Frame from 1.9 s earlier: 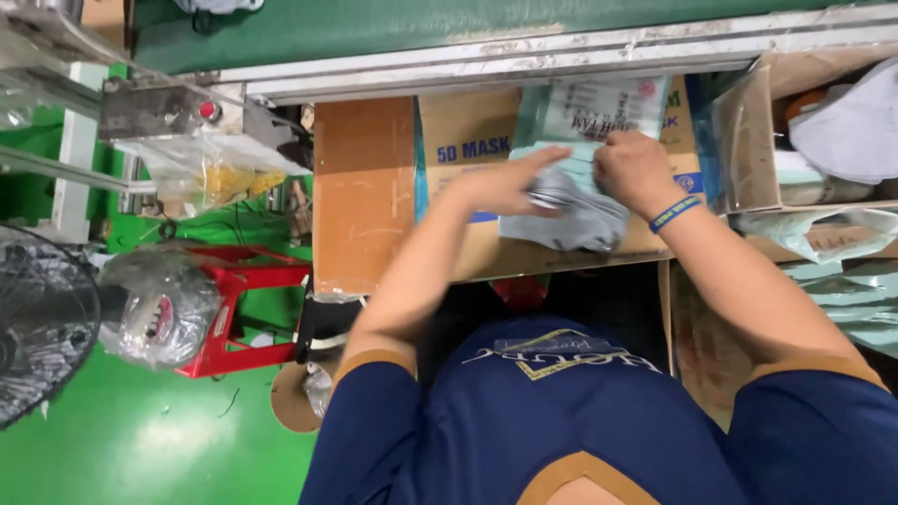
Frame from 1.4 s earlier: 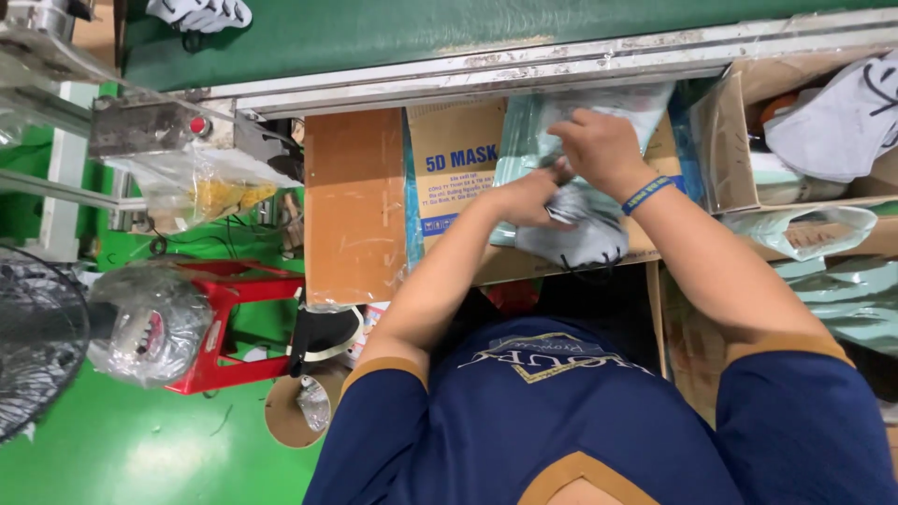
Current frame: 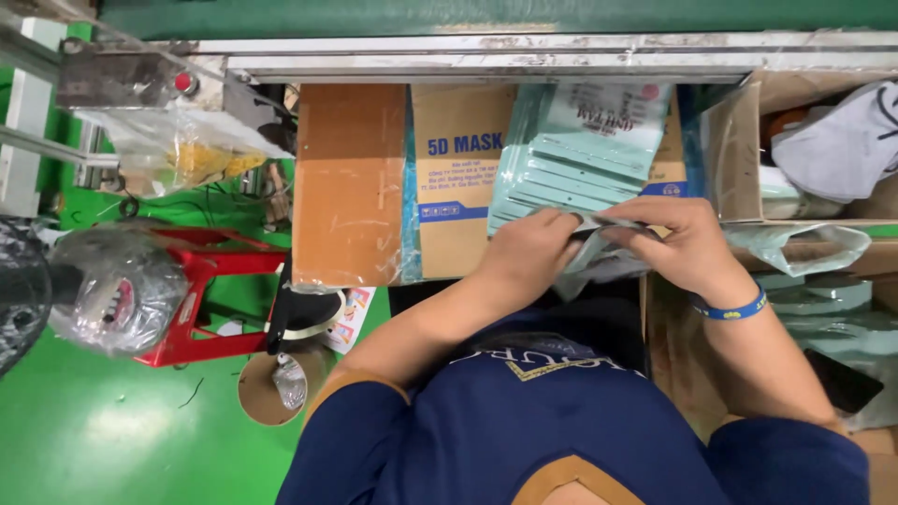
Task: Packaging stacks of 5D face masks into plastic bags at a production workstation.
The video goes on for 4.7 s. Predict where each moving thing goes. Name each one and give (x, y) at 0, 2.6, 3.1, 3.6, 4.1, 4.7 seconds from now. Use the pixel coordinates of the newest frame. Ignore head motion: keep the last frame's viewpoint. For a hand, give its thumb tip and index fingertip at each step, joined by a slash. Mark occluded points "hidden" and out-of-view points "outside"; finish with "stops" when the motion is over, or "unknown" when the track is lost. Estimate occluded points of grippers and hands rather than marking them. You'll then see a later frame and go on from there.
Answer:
stack of gray face masks: hidden outside outside outside (508, 108) (460, 228)
left hand: (575, 246)/(574, 234) outside unknown
right hand: (615, 240)/(602, 214) (636, 354)/(656, 341) (687, 291)/(677, 304) (652, 320)/(658, 309) (505, 227)/(530, 143) (482, 273)/(473, 196)

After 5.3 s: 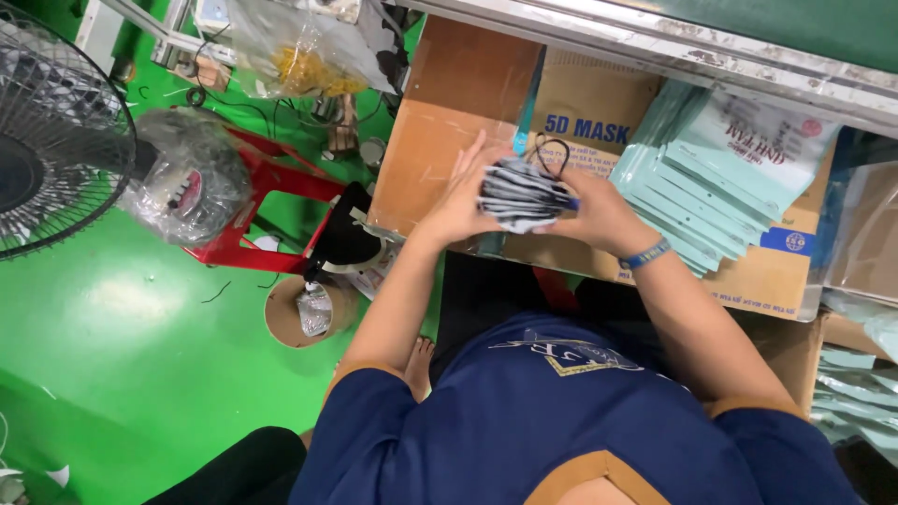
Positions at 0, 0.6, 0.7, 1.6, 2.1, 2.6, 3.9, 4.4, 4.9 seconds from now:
stack of gray face masks: (525, 194) (528, 210) (538, 206) (684, 243) (682, 254) (652, 182) hidden (643, 309) (703, 308)
mint green plastic mask bag: (758, 151) (758, 151) (758, 151) (740, 142) (764, 159) (749, 153) (639, 272) (664, 280) (722, 279)
left hand: (515, 218)/(510, 160) (519, 210)/(518, 173) (524, 207)/(525, 171) (666, 244)/(692, 175) (683, 255)/(708, 189) (626, 177)/(643, 164) (625, 278)/(643, 246) (655, 283)/(649, 270) (651, 295)/(638, 273)
right hand: (537, 230)/(543, 170) (541, 219)/(538, 180) (541, 212)/(537, 180) (716, 189)/(721, 192) (744, 157)/(739, 143) (710, 174)/(718, 143) unknown

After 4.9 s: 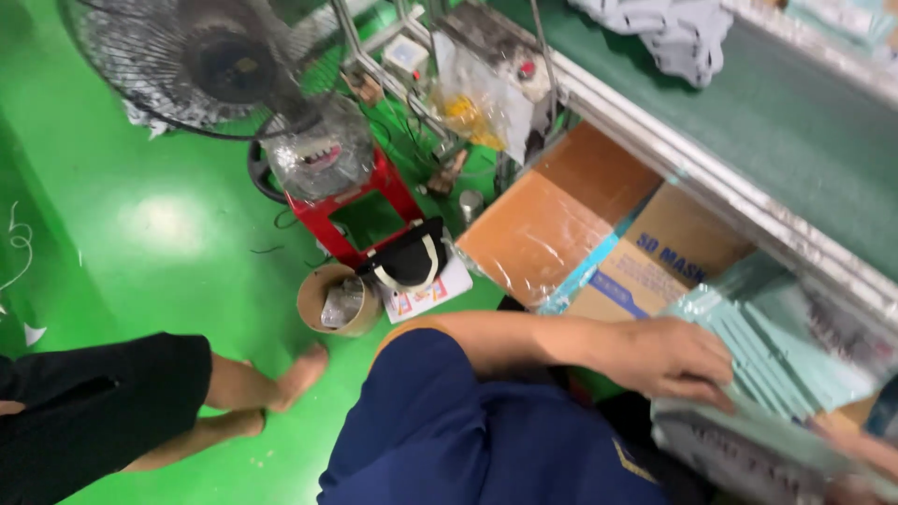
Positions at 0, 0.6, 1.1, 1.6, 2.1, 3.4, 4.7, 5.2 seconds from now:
stack of gray face masks: (744, 460) (672, 400) hidden hidden hidden hidden hidden hidden
mint green plastic mask bag: (758, 452) (686, 395) hidden hidden hidden hidden hidden hidden
stack of gray face masks: (676, 31) (676, 31) (696, 29) (713, 27) hidden (643, 261) (740, 372) (796, 385)
mint green plastic mask bag: (821, 337) (821, 337) (821, 337) (821, 337) (821, 337) (821, 337) (829, 335) (843, 357)
left hand: (715, 414)/(706, 392) (660, 340)/(663, 336) (695, 274)/(706, 255) (712, 87)/(738, 32) unknown
right hand: (842, 442)/(832, 437) (694, 435)/(714, 393) outside outside (755, 324)/(768, 309) (607, 313)/(638, 267) (787, 356)/(794, 364) (848, 354)/(832, 343)

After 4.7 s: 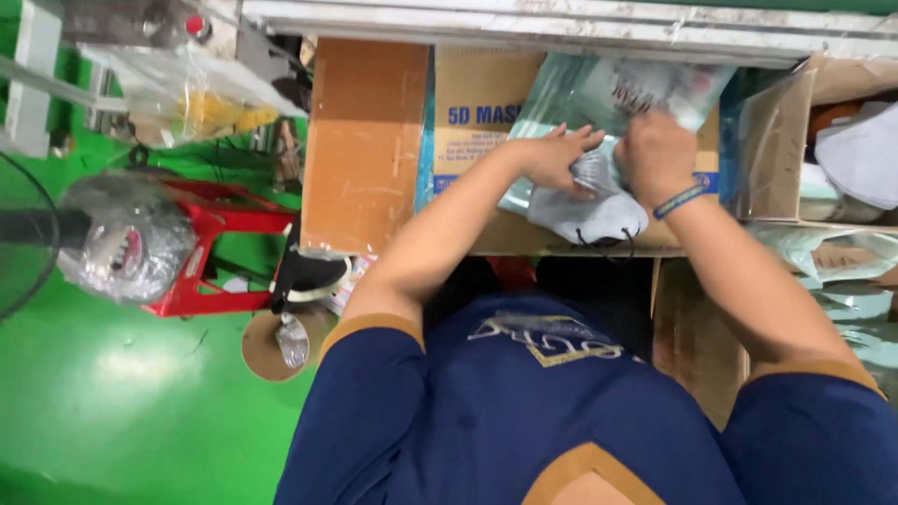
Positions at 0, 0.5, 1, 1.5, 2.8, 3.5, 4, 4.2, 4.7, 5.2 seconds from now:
stack of gray face masks: (589, 205) (637, 189) (585, 126) (619, 174) (620, 271) (654, 262) (629, 282) (628, 274) hidden hidden
mint green plastic mask bag: (648, 98) (657, 122) (724, 143) (615, 161) (628, 254) (654, 245) (681, 251) (712, 249) hidden hidden
left hand: (589, 205)/(603, 135) (616, 190)/(629, 155) (579, 145)/(584, 122) (590, 193)/(610, 180) (596, 244)/(589, 231) (607, 256)/(605, 195) (576, 251)/(574, 236) (563, 251)/(563, 241) (504, 165)/(506, 153) outside
right hand: (630, 139)/(639, 141) (666, 111)/(650, 110) (598, 155)/(607, 102) (574, 238)/(554, 212) (645, 241)/(634, 225) (695, 233)/(693, 222) (688, 268)/(665, 243) (649, 264)/(646, 245) (740, 158)/(734, 147) (822, 156)/(804, 163)

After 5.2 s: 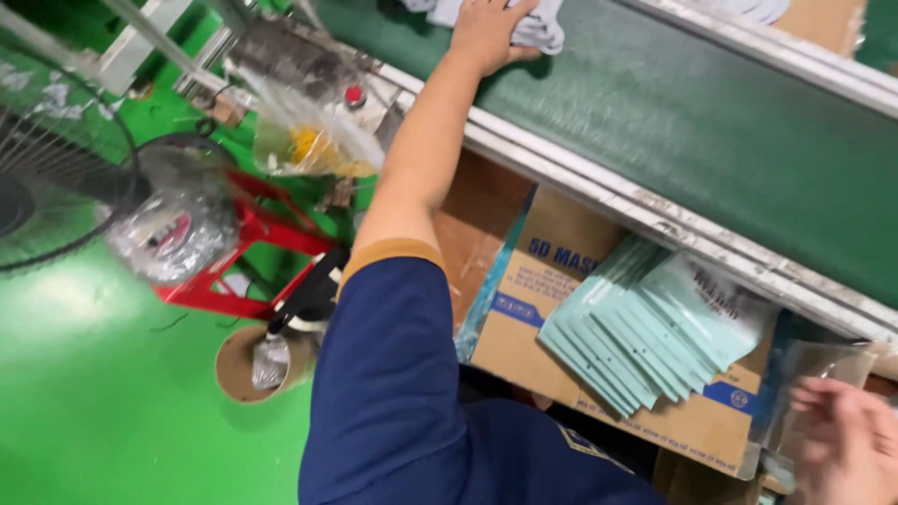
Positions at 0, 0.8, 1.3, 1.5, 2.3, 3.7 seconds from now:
stack of gray face masks: (516, 20) (519, 307) (501, 327) (500, 339) (585, 344) (651, 314)
mint green plastic mask bag: (706, 306) (706, 306) (706, 306) (706, 306) (696, 277) (706, 328)
left hand: (535, 35)/(528, 0) (509, 318)/(507, 221) (489, 304)/(495, 274) (485, 312)/(499, 279) (548, 319)/(575, 276) (600, 311)/(613, 297)
right hand: (849, 397)/(831, 396) (524, 320)/(542, 268) (519, 336)/(514, 292) (516, 342)/(519, 296) (671, 306)/(676, 303) (611, 350)/(643, 312)

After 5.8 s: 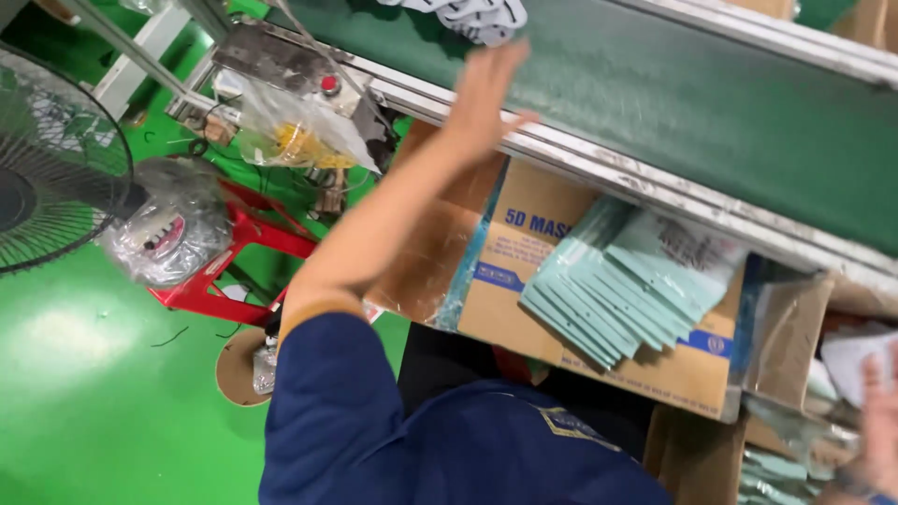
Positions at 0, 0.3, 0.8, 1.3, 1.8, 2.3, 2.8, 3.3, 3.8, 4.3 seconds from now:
stack of gray face masks: (477, 14) outside (591, 179) (507, 259) (500, 259) (518, 226) (367, 294) (622, 235) (490, 230) (611, 322)
mint green plastic mask bag: (681, 260) (681, 260) (681, 260) (681, 260) (681, 260) (681, 260) (681, 260) (681, 260) (683, 242) (676, 237)
left hand: (539, 119)/(530, 51) (493, 16)/outside (572, 191)/(561, 156) (494, 287)/(499, 215) (494, 262)/(497, 232) (504, 248)/(500, 204) (541, 272)/(562, 256) (532, 285)/(560, 238) (470, 232)/(471, 204) (605, 322)/(621, 276)

